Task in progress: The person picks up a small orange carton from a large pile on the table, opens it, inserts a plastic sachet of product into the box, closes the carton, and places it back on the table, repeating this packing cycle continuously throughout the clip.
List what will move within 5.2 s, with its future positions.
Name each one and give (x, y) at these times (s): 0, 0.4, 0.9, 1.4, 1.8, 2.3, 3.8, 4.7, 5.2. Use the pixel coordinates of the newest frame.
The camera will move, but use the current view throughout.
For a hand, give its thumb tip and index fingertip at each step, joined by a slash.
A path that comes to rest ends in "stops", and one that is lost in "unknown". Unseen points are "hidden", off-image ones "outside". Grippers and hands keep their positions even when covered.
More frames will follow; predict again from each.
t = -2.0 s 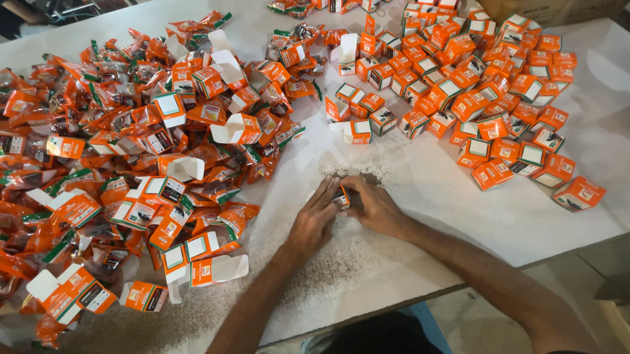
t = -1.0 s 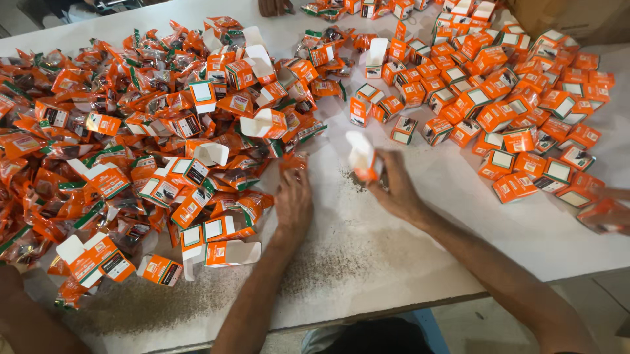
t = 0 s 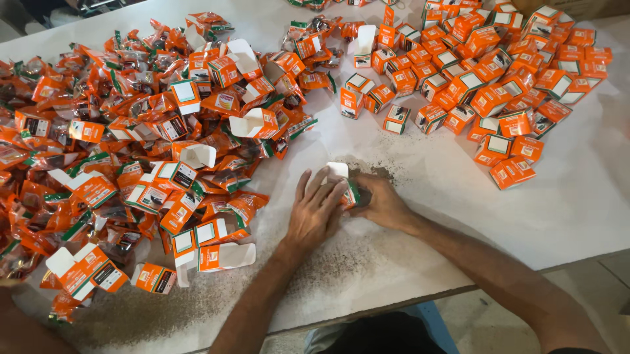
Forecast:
small orange carton: (350, 103) (350, 103) (350, 103) (350, 103) (350, 103) (350, 103) (342, 93) (357, 169) (353, 190)
orange plastic sachet: hidden hidden hidden hidden hidden hidden hidden (320, 131) (341, 183)
left hand: (343, 206)/(344, 184) (338, 196)/(329, 176) (341, 192)/(338, 184) (334, 191)/(337, 191) (334, 194)/(336, 178) (341, 204)/(339, 195) (354, 124)/(357, 94) (321, 154)/(328, 131) (343, 203)/(343, 194)
right hand: (345, 215)/(345, 187) (345, 216)/(343, 186) (346, 214)/(347, 177) (347, 213)/(348, 177) (350, 213)/(342, 189) (347, 211)/(355, 188) (375, 165)/(388, 132) (358, 186)/(359, 159) (350, 208)/(361, 181)

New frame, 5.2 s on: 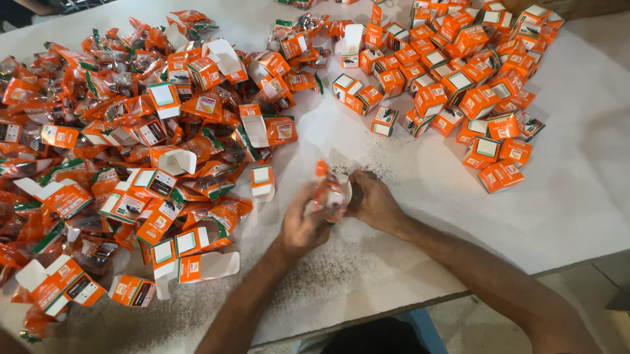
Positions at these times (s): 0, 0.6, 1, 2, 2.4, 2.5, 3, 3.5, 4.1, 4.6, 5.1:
small orange carton: (341, 195) (335, 188) (336, 190) (335, 192) (336, 193) (339, 193) (376, 141) (404, 134) stops
small orange carton: (262, 181) (262, 181) (262, 181) (262, 181) (262, 181) (262, 181) (265, 178) (347, 175) (345, 187) (334, 188) (329, 193)
orange plastic sachet: (281, 130) (281, 130) (281, 130) (281, 130) (281, 130) (281, 130) (281, 130) (280, 122) (313, 177) (332, 188) (328, 193)
left hand: (329, 209)/(328, 201) (335, 198)/(339, 186) (335, 188)/(321, 172) (328, 190)/(331, 179) (335, 203)/(333, 190) (334, 205)/(334, 194) (283, 198)/(265, 176) (296, 149)/(295, 123) (312, 188)/(302, 172) (338, 207)/(331, 186) (330, 191)/(316, 171)
right hand: (338, 213)/(349, 186) (335, 215)/(339, 175) (336, 211)/(337, 175) (337, 211)/(341, 189) (338, 209)/(346, 182) (337, 209)/(344, 183) (363, 171)/(374, 148) (339, 193)/(348, 163) (338, 212)/(338, 182) (335, 211)/(335, 178) (334, 210)/(333, 173)

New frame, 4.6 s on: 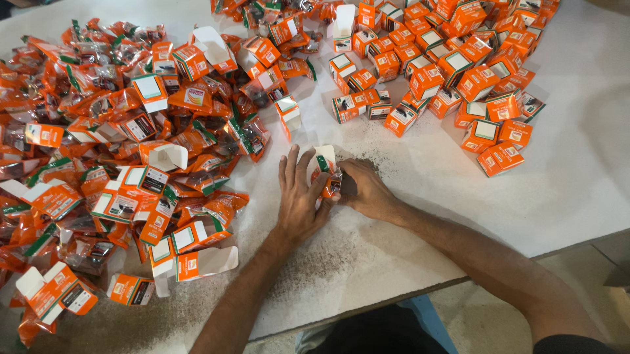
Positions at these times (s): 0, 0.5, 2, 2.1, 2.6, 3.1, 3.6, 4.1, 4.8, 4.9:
small orange carton: (330, 177) (327, 178) (331, 184) (333, 184) (371, 128) (405, 98) hidden hidden hidden hidden
small orange carton: (348, 106) (348, 106) (348, 106) (348, 106) (348, 106) (335, 130) (333, 177) (331, 183) (327, 179) (325, 184)
orange plastic sachet: (250, 137) (250, 137) (250, 137) (250, 137) (250, 137) (250, 137) (238, 131) (292, 165) (325, 183) (325, 186)
left hand: (336, 196)/(327, 175) (327, 180)/(312, 160) (328, 192)/(327, 183) (332, 200)/(329, 188) (336, 160)/(329, 135) (343, 137)/(327, 121) (280, 142)/(267, 122) (304, 175)/(291, 160) (338, 194)/(331, 178) (335, 192)/(324, 172)
right hand: (333, 200)/(331, 167) (331, 199)/(329, 161) (332, 198)/(339, 172) (331, 201)/(338, 171) (363, 147)/(369, 113) (395, 118)/(414, 83) (330, 198)/(333, 161) (333, 202)/(331, 170) (332, 207)/(329, 171) (330, 207)/(328, 172)

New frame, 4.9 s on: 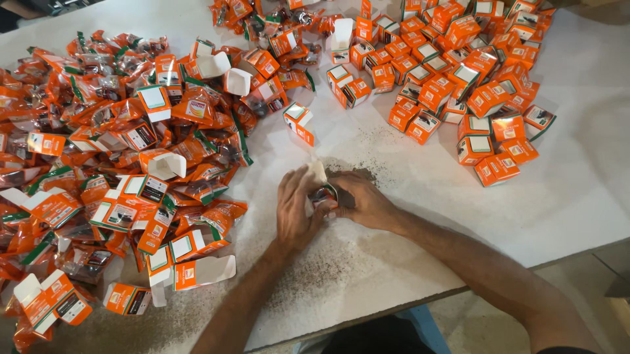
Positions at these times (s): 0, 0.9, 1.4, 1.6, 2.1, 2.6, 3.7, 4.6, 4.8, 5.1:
small orange carton: (324, 194) (319, 195) (319, 195) (324, 196) (328, 195) hidden (388, 135) stops
small orange carton: (299, 122) (299, 122) (299, 122) (299, 122) (299, 122) (299, 122) (326, 183) (318, 188) stops
orange plastic sachet: hidden hidden hidden hidden hidden hidden (286, 158) (323, 185) stops
left hand: (334, 202)/(322, 182) (309, 193)/(318, 184) (314, 189)/(315, 189) (318, 193)/(319, 180) (326, 211)/(325, 201) (321, 158)/(295, 136) (293, 178)/(290, 160) (323, 183)/(311, 175) (321, 181)/(320, 175) (315, 190)/(320, 184)
right hand: (329, 216)/(327, 181) (331, 213)/(327, 192) (328, 213)/(326, 193) (328, 213)/(328, 189) (328, 212)/(333, 188) (354, 161)/(371, 127) (331, 203)/(332, 174) (327, 206)/(330, 174) (327, 206)/(329, 176) (328, 208)/(326, 185)

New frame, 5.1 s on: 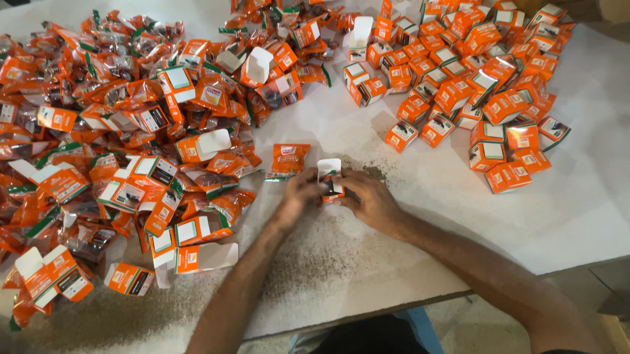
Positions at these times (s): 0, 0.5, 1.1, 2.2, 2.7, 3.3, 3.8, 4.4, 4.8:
small orange carton: (331, 184) (334, 188) (336, 186) hidden hidden (426, 101) stops
small orange carton: (371, 89) (371, 89) (371, 89) (371, 89) (376, 90) (336, 188) (333, 186) (329, 192) (328, 192)
orange plastic sachet: (287, 161) (287, 161) (287, 161) (287, 161) (280, 142) (277, 155) (331, 167) (330, 177) (321, 178)
left hand: (322, 186)/(327, 181) (331, 194)/(332, 177) (331, 204)/(332, 196) (325, 206)/(319, 178) (307, 162)/(300, 138) (303, 196)/(298, 182) (332, 210)/(333, 188) (326, 189)/(323, 180) (325, 187)/(322, 185)
right hand: (335, 205)/(335, 181) (335, 200)/(344, 178) (335, 204)/(337, 168) (403, 108)/(402, 73) (389, 82)/(383, 66) (333, 203)/(332, 169) (333, 213)/(338, 187) (328, 214)/(331, 175) (333, 211)/(334, 182)

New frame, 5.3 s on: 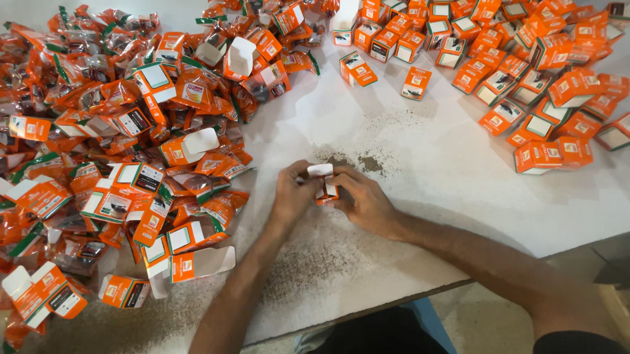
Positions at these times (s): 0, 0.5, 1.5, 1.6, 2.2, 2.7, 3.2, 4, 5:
small orange carton: (357, 69) (357, 69) (394, 99) (396, 101) (360, 130) (343, 170) (338, 166) (333, 172) (343, 172)
orange plastic sachet: hidden hidden hidden hidden (318, 103) (330, 168) (334, 169) hidden hidden
left hand: (319, 180)/(321, 171) (330, 194)/(325, 184) (370, 82)/(374, 66) (377, 86)/(379, 78) (320, 119)/(323, 101) (327, 182)/(329, 169) (328, 172)/(329, 159) (321, 166)/(320, 166) (324, 189)/(332, 177)
right hand: (328, 205)/(329, 183) (332, 199)/(339, 172) (375, 132)/(408, 92) (377, 125)/(413, 87) (356, 153)/(360, 123) (338, 190)/(335, 169) (336, 192)/(334, 161) (335, 190)/(332, 168) (337, 187)/(337, 165)

